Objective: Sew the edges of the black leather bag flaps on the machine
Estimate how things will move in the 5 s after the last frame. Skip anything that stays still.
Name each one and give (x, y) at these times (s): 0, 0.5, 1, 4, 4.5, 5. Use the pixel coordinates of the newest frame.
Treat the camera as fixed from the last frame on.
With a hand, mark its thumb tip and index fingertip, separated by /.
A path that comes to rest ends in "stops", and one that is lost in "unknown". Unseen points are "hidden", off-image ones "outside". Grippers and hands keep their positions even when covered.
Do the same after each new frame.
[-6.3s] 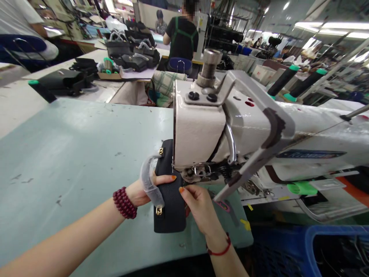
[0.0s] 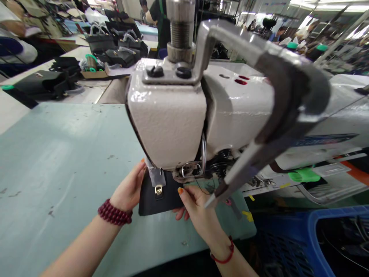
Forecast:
black leather bag flap with wrapped handle: (160, 185) (160, 185) (159, 183) (152, 163) hidden hidden
left hand: (145, 167)/(158, 169) (172, 196)/(170, 203) (175, 198)/(171, 215) (172, 170)/(177, 176) unknown
right hand: (179, 188)/(177, 201) (178, 200)/(174, 213) (178, 202)/(176, 216) (166, 210)/(159, 223) (177, 210)/(170, 228) (194, 190)/(191, 201)

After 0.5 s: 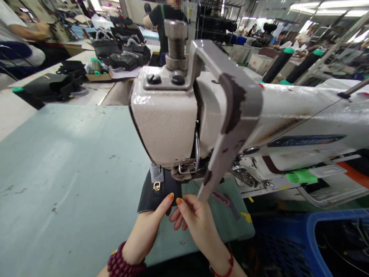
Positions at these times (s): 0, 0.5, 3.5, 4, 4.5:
black leather bag flap with wrapped handle: (160, 183) (159, 181) (153, 162) hidden hidden
left hand: (172, 194)/(170, 201) (175, 197)/(170, 213) (172, 169)/(177, 175) unknown
right hand: (177, 198)/(173, 211) (177, 200)/(175, 213) (166, 207)/(158, 220) (176, 207)/(169, 224) (193, 188)/(190, 199)

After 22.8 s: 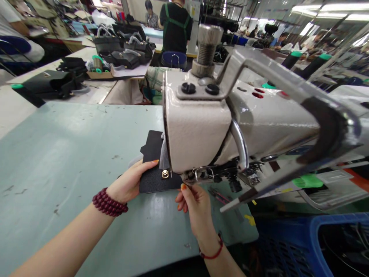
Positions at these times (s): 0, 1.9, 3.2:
left hand: (159, 163)/(162, 161) (175, 174)/(172, 181) unknown
right hand: (182, 185)/(178, 197) (180, 195)/(174, 207) (189, 200)/(183, 210)

